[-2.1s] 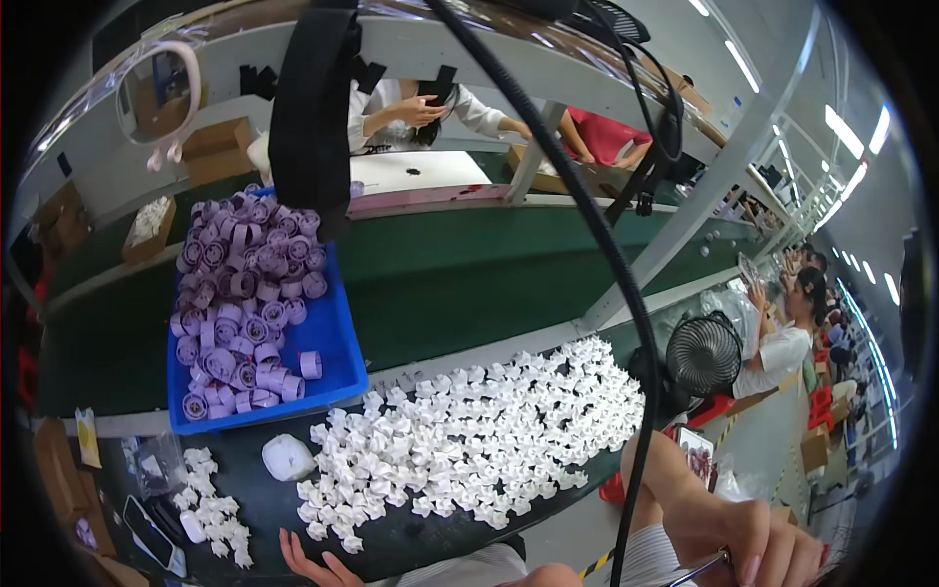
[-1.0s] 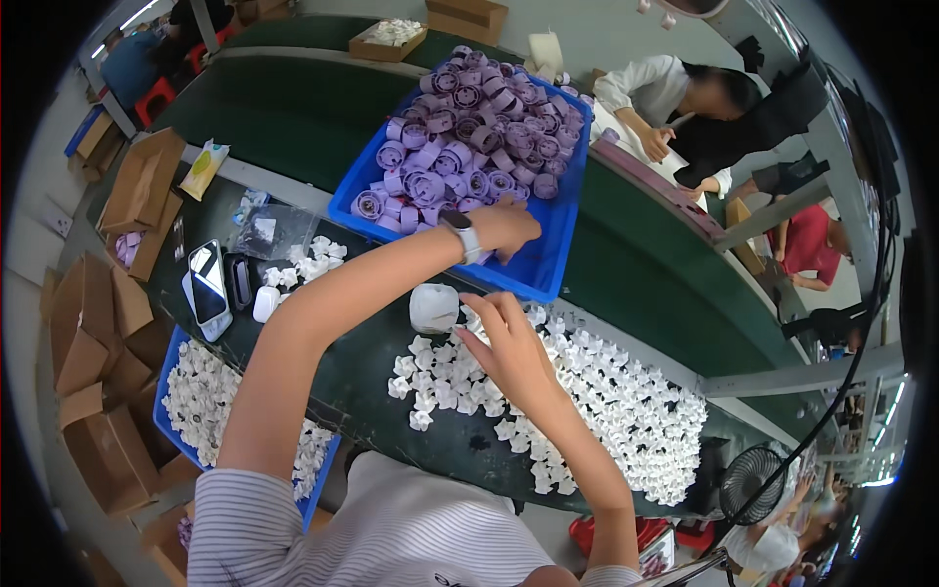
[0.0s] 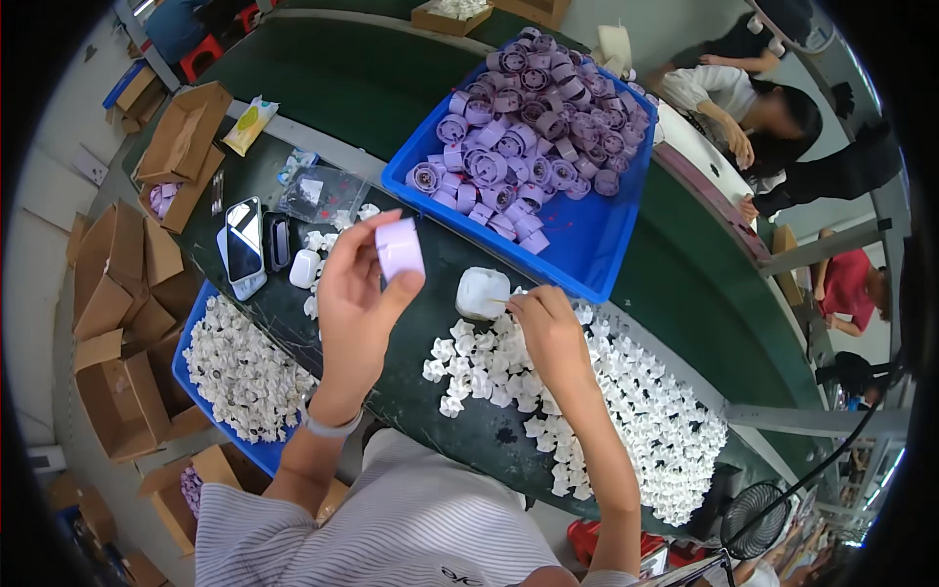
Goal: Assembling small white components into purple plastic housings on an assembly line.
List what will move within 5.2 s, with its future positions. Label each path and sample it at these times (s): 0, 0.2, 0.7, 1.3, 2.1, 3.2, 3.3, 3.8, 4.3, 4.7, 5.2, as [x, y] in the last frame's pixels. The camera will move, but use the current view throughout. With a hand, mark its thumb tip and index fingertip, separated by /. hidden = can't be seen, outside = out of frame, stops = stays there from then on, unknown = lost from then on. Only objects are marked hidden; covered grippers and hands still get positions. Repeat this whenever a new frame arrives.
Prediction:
purple plastic housing: [399, 249] [407, 282] [520, 343] [554, 356] [586, 367] [606, 391] [605, 391] [598, 405] [597, 432] [617, 412] [666, 354]
small white impeller: hidden hidden hidden hidden [580, 378] [571, 393] [570, 394] [569, 410] [585, 420] [599, 403] hidden
thin applicator stick: [500, 301] [518, 303] [552, 373] [589, 378] hidden hidden hidden hidden hidden hidden hidden
left hand: [424, 270]/[394, 216] [429, 318]/[393, 252] [517, 387]/[498, 325] [526, 403]/[514, 337] [536, 406]/[535, 342] [552, 428]/[556, 368] [552, 429]/[556, 368] [549, 438]/[555, 381] [566, 450]/[569, 403] [586, 427]/[586, 384] [642, 252]/[657, 232]
right hand: [521, 319]/[518, 303] [538, 320]/[541, 312] [559, 383]/[567, 371] [584, 384]/[585, 374] [589, 383]/[611, 398] [579, 404]/[606, 412] [576, 405]/[605, 412] [571, 429]/[613, 428] [581, 437]/[623, 430] [593, 419]/[633, 420] [595, 437]/[606, 455]

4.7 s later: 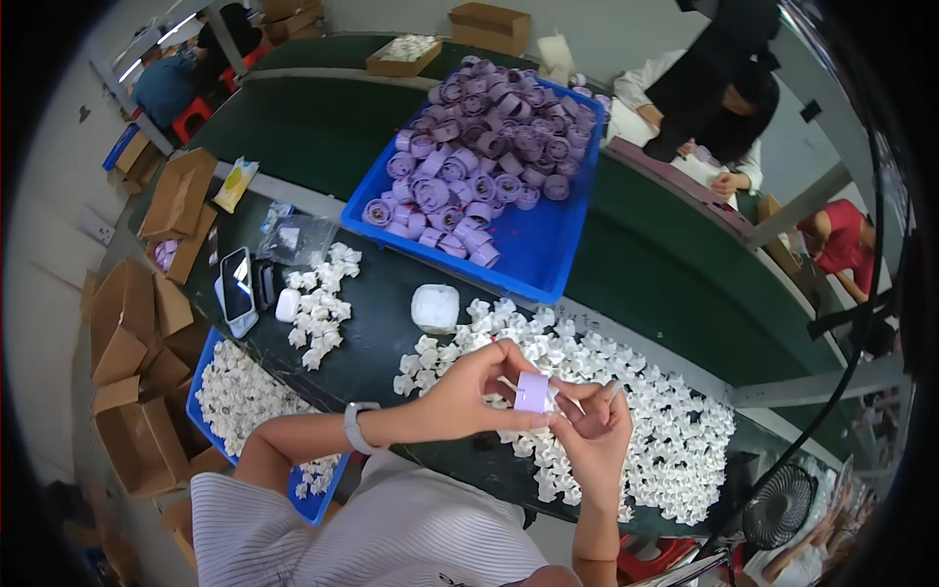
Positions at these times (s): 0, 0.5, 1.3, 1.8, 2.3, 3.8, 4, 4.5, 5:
purple plastic housing: [533, 393] [584, 332] [644, 248] stops
purple plastic housing: hidden hidden hidden hidden hidden [456, 330] [488, 372] [492, 383] [490, 388]
thin applicator stick: hidden hidden hidden hidden hidden [546, 424] [541, 414] [519, 411] [502, 423]
left hand: [538, 422]/[533, 379] [610, 250]/[622, 227] [490, 127]/[466, 101] [517, 176]/[499, 145] [515, 241]/[529, 205] [464, 355]/[464, 305] [487, 398]/[493, 344] [490, 421]/[501, 361] [487, 426]/[499, 366]
right hand: [550, 414]/[594, 413] [566, 437]/[583, 455] [582, 431]/[595, 447] [564, 428]/[573, 444] [553, 432]/[563, 447] [561, 421]/[556, 418] [544, 425]/[549, 418] [525, 428]/[537, 417] [514, 435]/[526, 425]

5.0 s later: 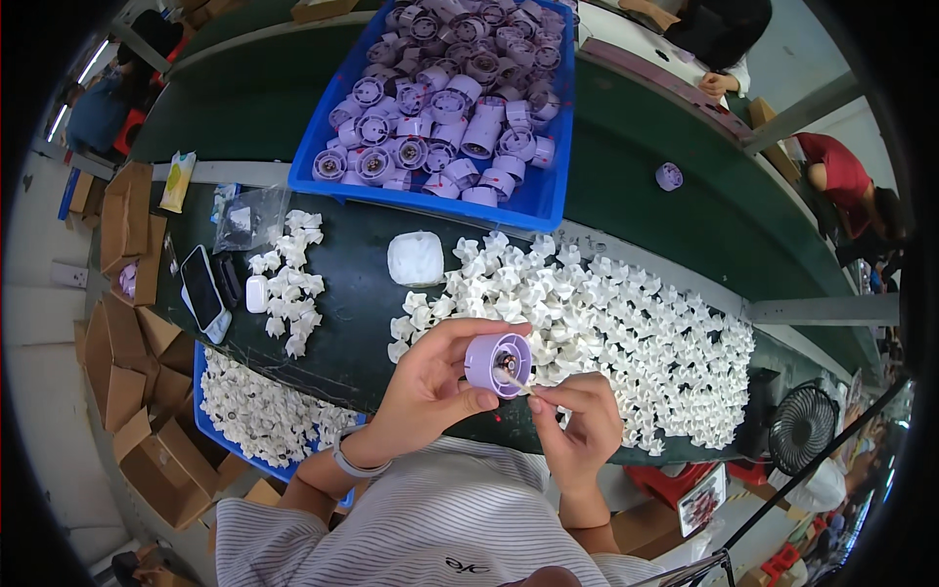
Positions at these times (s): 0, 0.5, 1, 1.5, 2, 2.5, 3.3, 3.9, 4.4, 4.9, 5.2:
purple plastic housing: [499, 364] [494, 347] [515, 360] [555, 369] [561, 390] [630, 229] [653, 137] stops
purple plastic housing: hidden hidden hidden hidden hidden hidden hidden [507, 73] [504, 325] [523, 349] [519, 352]
small white impeller: hidden hidden [559, 337] [556, 362] [555, 376] hidden hidden hidden hidden hidden hidden
thin applicator stick: [518, 386] hidden hidden hidden hidden [679, 349] [630, 354] [595, 356] [566, 362] [548, 359] [542, 361]
left hand: [502, 401]/[504, 324] [490, 383]/[488, 317] [508, 399]/[498, 321] [532, 409]/[521, 333] [535, 414]/[514, 360] [614, 254]/[609, 203] [545, 121]/[565, 86] [530, 88]/[507, 61] [515, 366]/[497, 282] [525, 393]/[524, 315] [522, 396]/[521, 320]
right hand: [533, 397]/[546, 386] [584, 324]/[602, 323] [569, 343]/[603, 352] [560, 373]/[599, 372] [552, 397]/[603, 393] [603, 350]/[636, 363] [595, 367]/[604, 385] [601, 363]/[574, 357] [575, 372]/[571, 363] [556, 379]/[568, 363] [552, 383]/[564, 372]

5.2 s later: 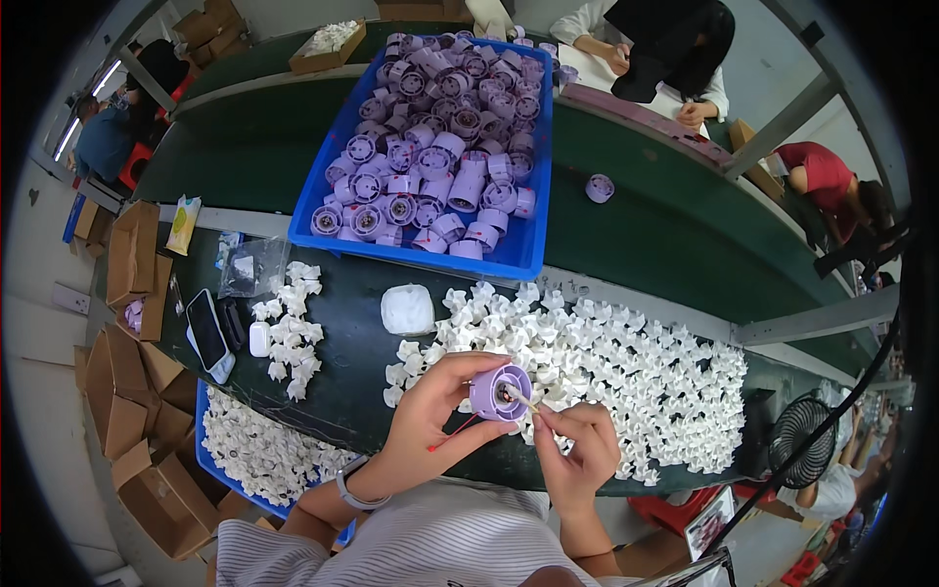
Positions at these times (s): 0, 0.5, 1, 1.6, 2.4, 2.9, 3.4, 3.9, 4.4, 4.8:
purple plastic housing: [500, 393] [494, 392] [485, 385] [512, 405] [523, 410] [524, 422] [542, 424] [653, 240] [596, 180] [617, 207]
small white impeller: hidden hidden hidden [544, 405] [545, 409] [547, 419] [557, 419] hidden hidden hidden
thin applicator stick: [525, 401] [568, 395] hidden hidden hidden hidden hidden hidden hidden [485, 359]
left hand: [505, 433]/[500, 363] [500, 433]/[492, 364] [489, 423]/[479, 360] [513, 440]/[508, 378] [515, 441]/[519, 388] [519, 452]/[523, 396] [536, 452]/[536, 398] [590, 241]/[595, 209] [563, 174]/[566, 155] [519, 214]/[527, 196]
right hand: [537, 421]/[546, 410] [574, 401]/[576, 403] [554, 395]/[581, 391] [554, 411]/[585, 414] [550, 414]/[585, 416] [547, 429]/[592, 428] [548, 431]/[593, 434] [594, 389]/[620, 404] [591, 406]/[571, 423] [500, 370]/[500, 361]

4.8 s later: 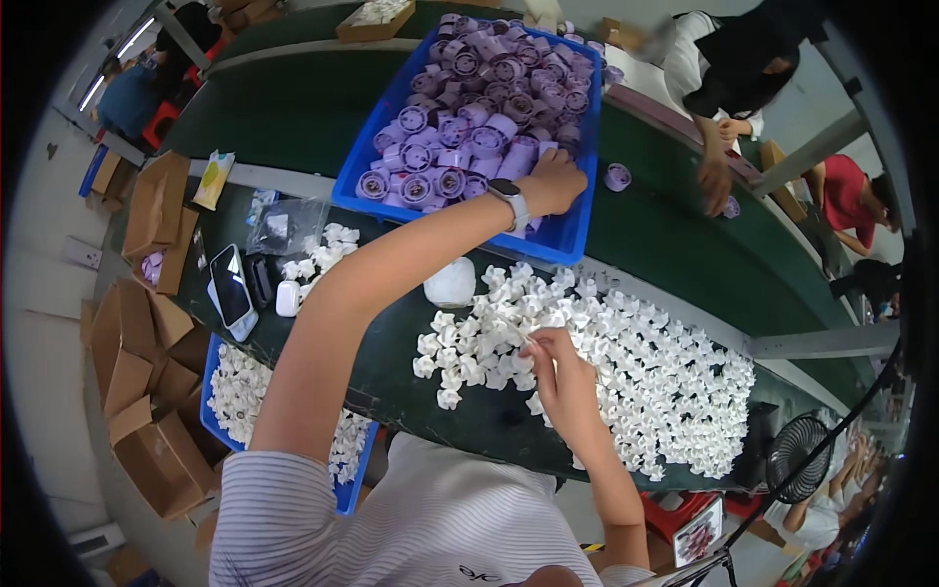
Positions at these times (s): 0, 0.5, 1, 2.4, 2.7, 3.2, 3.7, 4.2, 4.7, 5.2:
purple plastic housing: hidden [549, 114] [419, 125] [534, 361] [544, 363] [544, 349] [539, 346] [566, 356] [568, 369] [563, 384]
small white impeller: hidden hidden hidden hidden hidden hidden [566, 332] [573, 367] [570, 378] [568, 387]
thin applicator stick: [521, 338] hidden hidden [542, 375] [607, 365] hidden hidden hidden hidden hidden
left hand: [558, 204]/[567, 187] [575, 137]/[546, 98] [466, 143]/[419, 97] [530, 404]/[526, 333] [531, 403]/[527, 335] [530, 390]/[518, 326] [530, 388]/[525, 326] [552, 403]/[551, 339] [541, 404]/[539, 357] [537, 379]/[530, 357]
right hand: [535, 350]/[535, 340] [499, 291]/[494, 275] [491, 286]/[488, 281] [557, 391]/[567, 379] [610, 369]/[604, 375] [575, 345]/[585, 333] [560, 344]/[586, 343] [566, 383]/[608, 375] [559, 398]/[603, 385] [558, 400]/[584, 379]

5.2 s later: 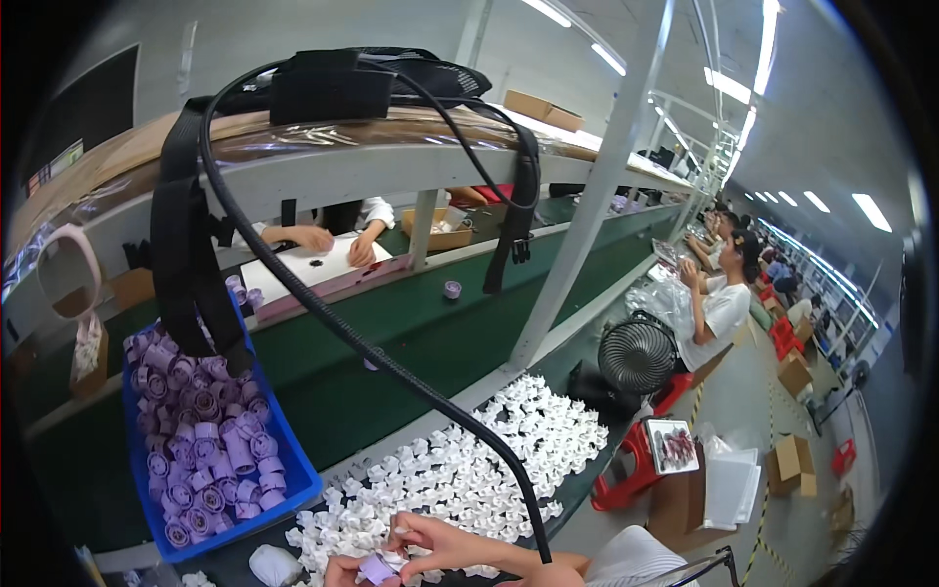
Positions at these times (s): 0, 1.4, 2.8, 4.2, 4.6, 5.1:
purple plastic housing: [379, 569] [300, 399] stops
purple plastic housing: hidden hidden [214, 560] outside [351, 586] outside
left hand: [382, 571]/[362, 564] [274, 421]/[263, 379] [245, 565]/[192, 537] outside/[331, 570] outside/[333, 571] outside/[305, 578]
right hand: [400, 573]/[401, 545] [399, 545]/[422, 542] [408, 536]/[390, 544] [389, 580]/[378, 569] [392, 581]/[382, 573] [381, 553]/[385, 538]

